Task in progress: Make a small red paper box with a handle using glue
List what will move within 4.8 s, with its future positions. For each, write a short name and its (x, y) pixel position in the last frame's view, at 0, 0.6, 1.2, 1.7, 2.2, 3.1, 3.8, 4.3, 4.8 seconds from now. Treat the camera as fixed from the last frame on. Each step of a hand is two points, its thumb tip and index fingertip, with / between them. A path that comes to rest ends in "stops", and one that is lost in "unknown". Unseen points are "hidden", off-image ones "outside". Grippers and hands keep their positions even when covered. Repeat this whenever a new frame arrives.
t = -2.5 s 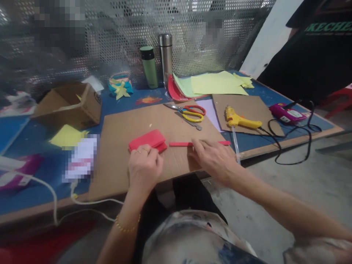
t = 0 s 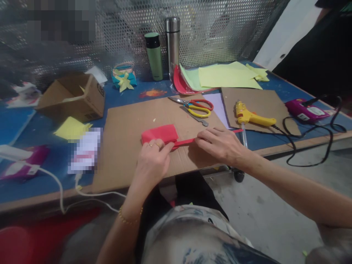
red folded paper box: (159, 136) (159, 135) (160, 136) (160, 135) (160, 136) (160, 136) (168, 127) (180, 147) (179, 147)
red paper strip: (201, 139) (201, 138) (200, 138) (200, 137) (200, 137) (199, 138) (191, 127) (200, 61) (211, 61)
left hand: (167, 151)/(173, 143) (168, 151)/(174, 145) (168, 151)/(173, 146) (167, 151)/(174, 144) (168, 151)/(174, 146) (170, 150)/(175, 145) (170, 132)/(171, 136) (186, 123)/(179, 125) (185, 126)/(181, 130)
right hand: (200, 141)/(198, 146) (198, 142)/(197, 146) (197, 141)/(197, 145) (197, 141)/(197, 145) (196, 141)/(197, 145) (197, 141)/(198, 146) (204, 128)/(195, 131) (186, 121)/(183, 121) (185, 123)/(191, 129)

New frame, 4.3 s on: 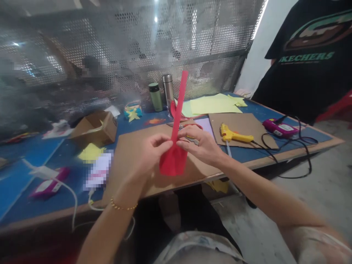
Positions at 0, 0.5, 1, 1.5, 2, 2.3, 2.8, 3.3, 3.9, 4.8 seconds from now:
red folded paper box: (173, 161) (173, 161) (172, 162) (173, 163) (172, 163) (170, 164) (170, 164) (171, 152) (173, 151) (183, 156)
red paper strip: (179, 107) (186, 106) (186, 108) (182, 112) (170, 184) (166, 186) (166, 181) (170, 176) (173, 176) (176, 146)
left hand: (176, 143)/(172, 144) (176, 145)/(174, 148) (175, 145)/(172, 148) (175, 146)/(172, 148) (172, 145)/(172, 147) (171, 146)/(171, 146) (173, 143)/(170, 147) (171, 136)/(165, 141) (169, 134)/(165, 141) (161, 131)/(163, 137)
right hand: (176, 141)/(175, 142) (176, 143)/(181, 147) (173, 142)/(180, 147) (173, 144)/(179, 147) (176, 146)/(171, 150) (175, 151)/(169, 151) (176, 153)/(168, 152) (179, 165)/(168, 160) (177, 172)/(166, 170) (189, 148)/(185, 150)

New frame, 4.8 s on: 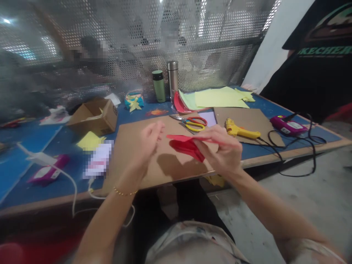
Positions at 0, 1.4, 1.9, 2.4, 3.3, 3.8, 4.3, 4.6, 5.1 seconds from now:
red folded paper box: (188, 148) (179, 153) (167, 165) (166, 161) stops
red paper strip: (180, 138) (188, 125) (185, 147) (182, 146) (176, 148) stops
yellow hot glue gun: (239, 131) (239, 131) (239, 131) (235, 128) (190, 137) (183, 138) stops
left hand: (165, 121)/(166, 128) (181, 136)/(179, 143) (178, 151)/(172, 157) (172, 148)/(172, 145) (170, 150)/(168, 154) stops
right hand: (195, 140)/(190, 142) (224, 128)/(222, 134) (246, 123)/(241, 127) (239, 135)/(237, 129) (202, 147)/(205, 156) (195, 147)/(198, 155) (195, 145)/(205, 156) stops

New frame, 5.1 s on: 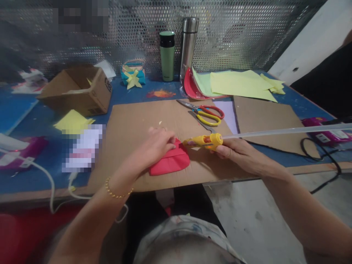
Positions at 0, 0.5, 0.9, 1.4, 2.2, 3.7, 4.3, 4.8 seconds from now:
red paper strip: (180, 144) (181, 144) (190, 143) (191, 143) (193, 141) (183, 141) (180, 143) (180, 143)
yellow hot glue gun: (209, 141) (209, 142) (225, 138) (231, 140) (280, 121) (280, 127) stops
right hand: (211, 146)/(218, 157) (212, 147)/(218, 158) (229, 143)/(224, 154) (237, 145)/(236, 159) (278, 128)/(277, 122) (184, 145)/(186, 144) (181, 142)/(184, 144) (185, 142)/(186, 145)

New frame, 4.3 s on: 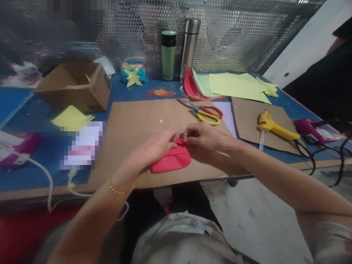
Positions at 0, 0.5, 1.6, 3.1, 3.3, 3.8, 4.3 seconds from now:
right hand: (182, 140)/(185, 143) (185, 140)/(186, 143) (183, 141)/(184, 144) (192, 145)/(188, 149) (190, 149)/(185, 148) (190, 151)/(186, 150) (188, 152)/(180, 147)

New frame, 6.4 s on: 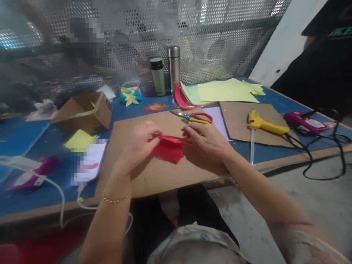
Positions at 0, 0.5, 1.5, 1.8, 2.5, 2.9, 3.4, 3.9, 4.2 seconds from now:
red folded paper box: (169, 150) (161, 128) (166, 132) (162, 127) (162, 129) (161, 130) (161, 127) (162, 130) (162, 131)
red paper strip: (174, 139) (165, 124) (160, 121) (179, 99) (159, 111) (160, 115) (161, 110) (160, 113) (160, 118)
left hand: (158, 137)/(163, 139) (154, 127)/(154, 112) (160, 123)/(160, 126) (151, 117)/(150, 121) (152, 116)/(151, 125) (151, 115)/(148, 123) (147, 114)/(143, 121) (147, 113)/(145, 119) (148, 113)/(141, 123)
right hand: (186, 128)/(183, 136) (167, 126)/(158, 125) (164, 118)/(157, 117) (175, 100)/(169, 106) (168, 116)/(165, 115) (168, 117)/(167, 118) (172, 106)/(171, 115) (168, 115)/(175, 123) (167, 116)/(175, 125)

